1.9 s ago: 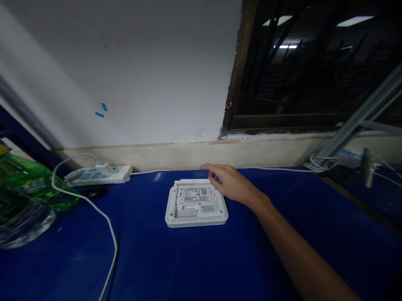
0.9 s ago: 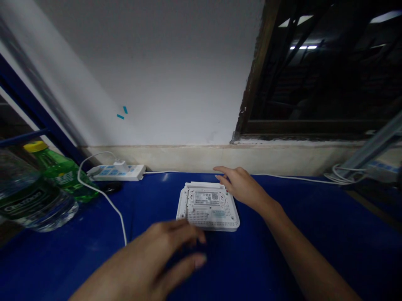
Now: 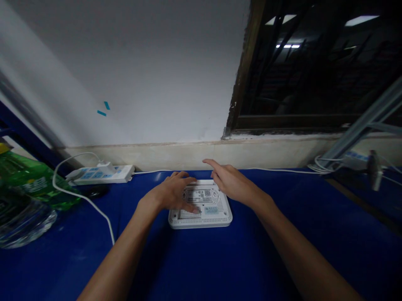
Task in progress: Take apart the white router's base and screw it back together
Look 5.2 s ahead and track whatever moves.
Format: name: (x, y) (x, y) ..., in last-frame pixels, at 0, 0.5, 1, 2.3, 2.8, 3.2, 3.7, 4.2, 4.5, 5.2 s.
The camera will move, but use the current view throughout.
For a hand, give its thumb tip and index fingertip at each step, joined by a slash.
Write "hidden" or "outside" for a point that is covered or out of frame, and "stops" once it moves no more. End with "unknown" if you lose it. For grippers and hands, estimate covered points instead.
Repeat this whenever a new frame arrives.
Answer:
left hand: (198, 216)/(198, 182) (195, 229)/(199, 186) stops
right hand: (216, 175)/(203, 161) (211, 175)/(206, 173) (210, 176)/(209, 176) (217, 180)/(204, 165) (214, 177)/(209, 172) (213, 177)/(207, 172) (216, 175)/(207, 172) (220, 180)/(204, 165) (216, 176)/(205, 172) (213, 177)/(207, 174)

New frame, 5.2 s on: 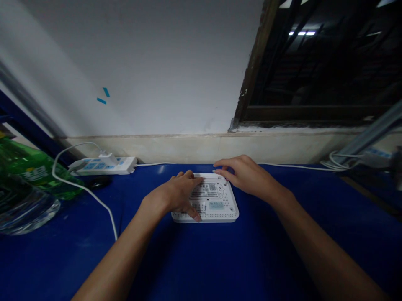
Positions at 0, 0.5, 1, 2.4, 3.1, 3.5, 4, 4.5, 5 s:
right hand: (219, 171)/(213, 167) (226, 173)/(211, 161) (220, 172)/(212, 163) (226, 173)/(210, 163) (225, 173)/(209, 163) (226, 174)/(210, 162) (222, 175)/(211, 163) (225, 177)/(210, 159) (231, 174)/(215, 153)

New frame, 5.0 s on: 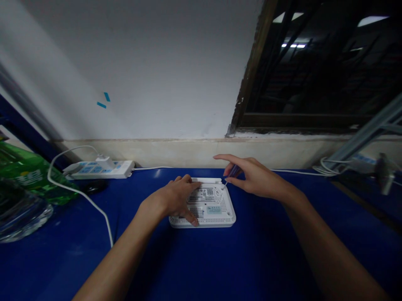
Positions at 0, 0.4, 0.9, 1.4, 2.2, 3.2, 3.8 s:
small blue and red screwdriver: (232, 174) (230, 174) (231, 175) (239, 169) (274, 172) (266, 173) (243, 191)
tiny screw: hidden hidden hidden (229, 186) hidden (247, 203) hidden
left hand: (196, 228)/(202, 184) (195, 228)/(202, 184) (195, 227)/(203, 185) (208, 222)/(207, 183) (241, 199)/(246, 204) (239, 200)/(238, 186) (214, 230)/(213, 193)
right hand: (229, 179)/(214, 158) (227, 178)/(212, 160) (226, 178)/(212, 161) (236, 172)/(223, 152) (267, 176)/(253, 157) (259, 178)/(249, 152) (237, 196)/(225, 175)

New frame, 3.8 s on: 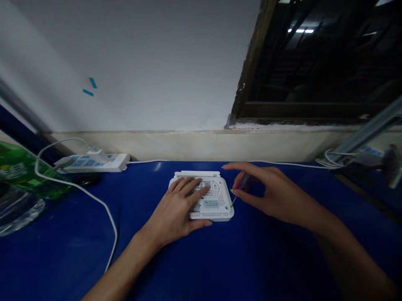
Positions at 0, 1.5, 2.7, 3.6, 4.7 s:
small blue and red screwdriver: (241, 185) (235, 203) (232, 196) stops
right hand: (235, 190)/(222, 168) (228, 203)/(203, 183) (226, 195)/(202, 180) (223, 196)/(206, 183) (222, 197)/(207, 185)

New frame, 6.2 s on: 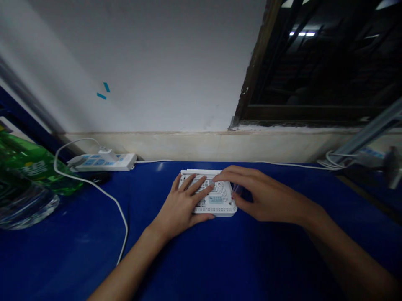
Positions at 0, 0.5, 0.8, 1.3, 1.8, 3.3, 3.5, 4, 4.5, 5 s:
small blue and red screwdriver: (237, 191) (237, 189) (238, 191) (239, 191) (236, 193) (248, 179) (256, 174) (278, 167) (265, 168) (239, 172)
tiny screw: hidden hidden hidden hidden hidden (236, 197) (241, 194) (244, 193) (247, 191) hidden
right hand: (232, 194)/(211, 181) (226, 191)/(215, 185) (230, 193)/(213, 180) (229, 192)/(214, 187) (231, 196)/(212, 185) (245, 183)/(227, 162) (254, 177)/(235, 154) (273, 169)/(255, 151) (259, 169)/(247, 151) (232, 171)/(224, 150)

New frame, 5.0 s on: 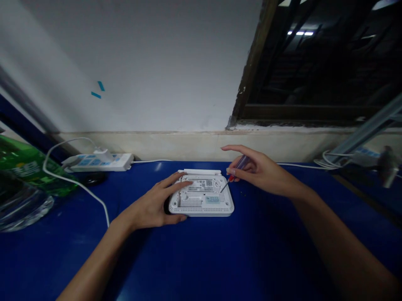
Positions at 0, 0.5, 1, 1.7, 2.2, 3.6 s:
white router: (201, 194) (196, 189) stops
small blue and red screwdriver: (235, 172) (208, 179) (217, 179) (217, 186) (220, 193) (217, 195)
left hand: (184, 220)/(191, 182) (194, 229)/(191, 182) (201, 215)/(190, 194) stops
right hand: (228, 171)/(221, 150) (205, 181)/(189, 160) (214, 180)/(195, 163) (209, 190)/(195, 173) (211, 195)/(199, 188) (211, 193)/(187, 179)

